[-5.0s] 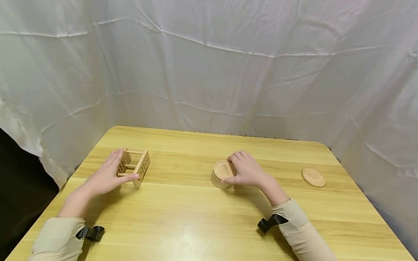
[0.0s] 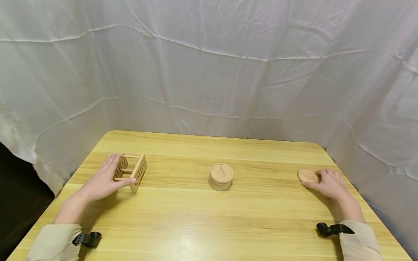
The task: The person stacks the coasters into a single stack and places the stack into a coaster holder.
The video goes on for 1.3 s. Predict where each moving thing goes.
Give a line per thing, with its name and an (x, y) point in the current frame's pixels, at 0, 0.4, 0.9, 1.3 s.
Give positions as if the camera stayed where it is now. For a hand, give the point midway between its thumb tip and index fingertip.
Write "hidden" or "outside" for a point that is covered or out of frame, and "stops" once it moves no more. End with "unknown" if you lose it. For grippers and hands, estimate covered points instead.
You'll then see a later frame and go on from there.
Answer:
round wooden coaster: (308, 176) (307, 176) (301, 170) (292, 167)
right hand: (310, 177) (309, 176) (303, 170) (295, 168)

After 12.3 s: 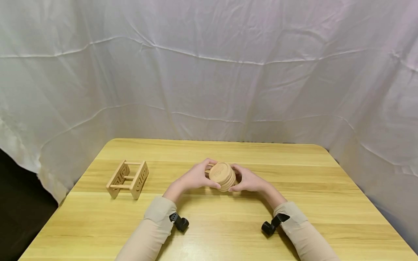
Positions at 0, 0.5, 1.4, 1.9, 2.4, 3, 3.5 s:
round wooden coaster: (219, 173) (218, 170) (213, 164) (201, 167) (186, 168) (160, 167) (140, 168)
stack of round wooden coasters: (222, 177) (223, 174) (220, 166) (209, 169) (194, 168) (170, 167) (149, 168)
left hand: (221, 175) (220, 172) (216, 166) (205, 170) (189, 171) (163, 170) (145, 170)
right hand: (227, 179) (229, 175) (227, 166) (215, 168) (200, 167) (177, 165) (158, 165)

